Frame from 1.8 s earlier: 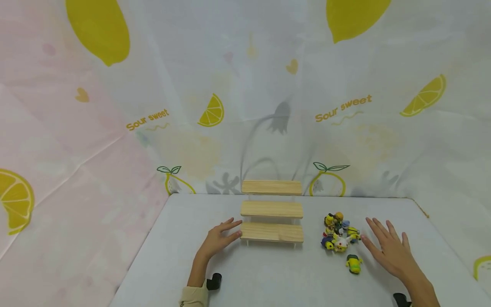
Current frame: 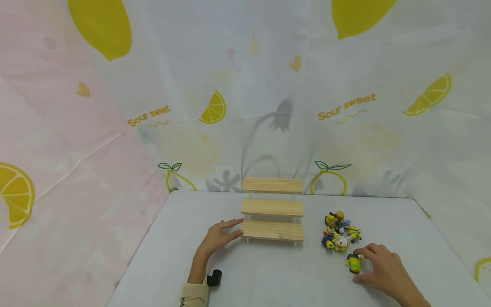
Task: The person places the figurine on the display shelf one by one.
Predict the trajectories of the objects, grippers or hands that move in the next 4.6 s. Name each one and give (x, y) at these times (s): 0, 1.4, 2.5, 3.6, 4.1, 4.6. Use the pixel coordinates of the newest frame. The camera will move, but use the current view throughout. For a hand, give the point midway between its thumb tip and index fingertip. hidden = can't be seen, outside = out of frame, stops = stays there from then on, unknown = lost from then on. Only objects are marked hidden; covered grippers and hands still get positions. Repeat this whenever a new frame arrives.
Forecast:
yellow and green figurine: (354, 263) (352, 255) (345, 295) (342, 286) (342, 272) (342, 271)
right hand: (350, 270) (352, 261) (340, 276) (335, 291) (335, 278) (339, 273)

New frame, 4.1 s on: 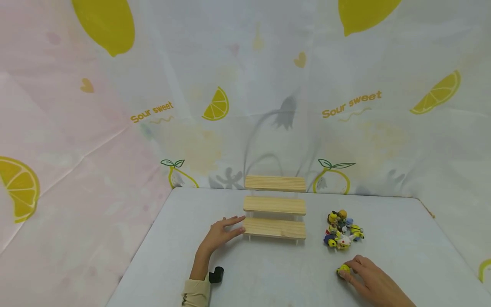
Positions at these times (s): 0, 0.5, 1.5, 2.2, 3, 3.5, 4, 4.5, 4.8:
yellow and green figurine: (344, 271) (344, 269) (322, 245) (291, 224) (261, 219) (254, 220) stops
right hand: (337, 276) (341, 271) (319, 243) (289, 224) (258, 219) (252, 222) (250, 224) (247, 221) (246, 220)

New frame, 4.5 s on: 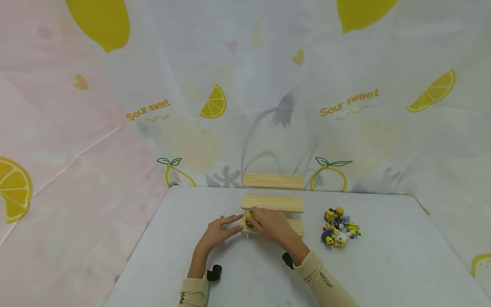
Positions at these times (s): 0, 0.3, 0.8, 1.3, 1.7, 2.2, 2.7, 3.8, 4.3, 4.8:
right hand: (245, 219) (244, 219) (242, 217) (242, 218) (241, 218) (242, 218) (242, 219) (270, 221) (294, 229) (315, 234)

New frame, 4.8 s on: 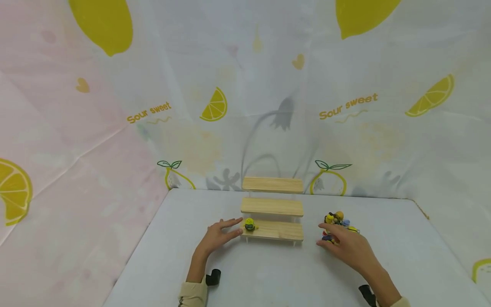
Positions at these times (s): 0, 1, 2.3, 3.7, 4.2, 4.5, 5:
white and yellow long-eared figurine: hidden (339, 243) (340, 237) (295, 218) (279, 220) (275, 221) (271, 223)
right hand: (315, 238) (334, 247) (335, 243) (289, 222) (273, 225) (268, 226) (266, 229)

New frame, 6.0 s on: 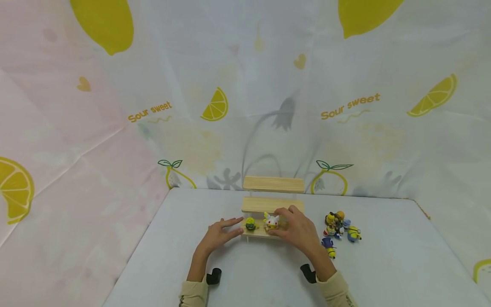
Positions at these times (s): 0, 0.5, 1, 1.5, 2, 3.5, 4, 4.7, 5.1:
yellow and dark blue figurine: (329, 247) (329, 247) (329, 247) (329, 247) (329, 247) (325, 243) (325, 236) (317, 228) (308, 224)
right hand: (268, 226) (286, 224) (300, 232) (314, 246) (322, 256) (319, 247) (321, 239) (314, 231) (305, 226)

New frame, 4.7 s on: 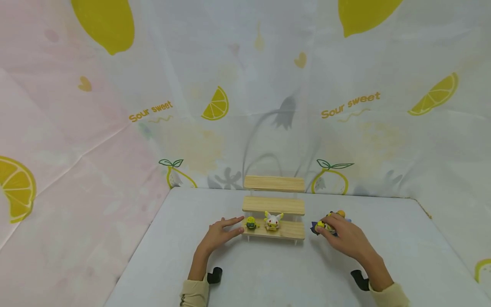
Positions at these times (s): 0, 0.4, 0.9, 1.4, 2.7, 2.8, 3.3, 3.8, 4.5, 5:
yellow and dark blue figurine: (318, 227) (309, 222) (299, 222) (298, 223) (295, 225) stops
right hand: (315, 230) (305, 225) (296, 224) (295, 224) (290, 226) (290, 226) (297, 227) (314, 231) (326, 233) (327, 231)

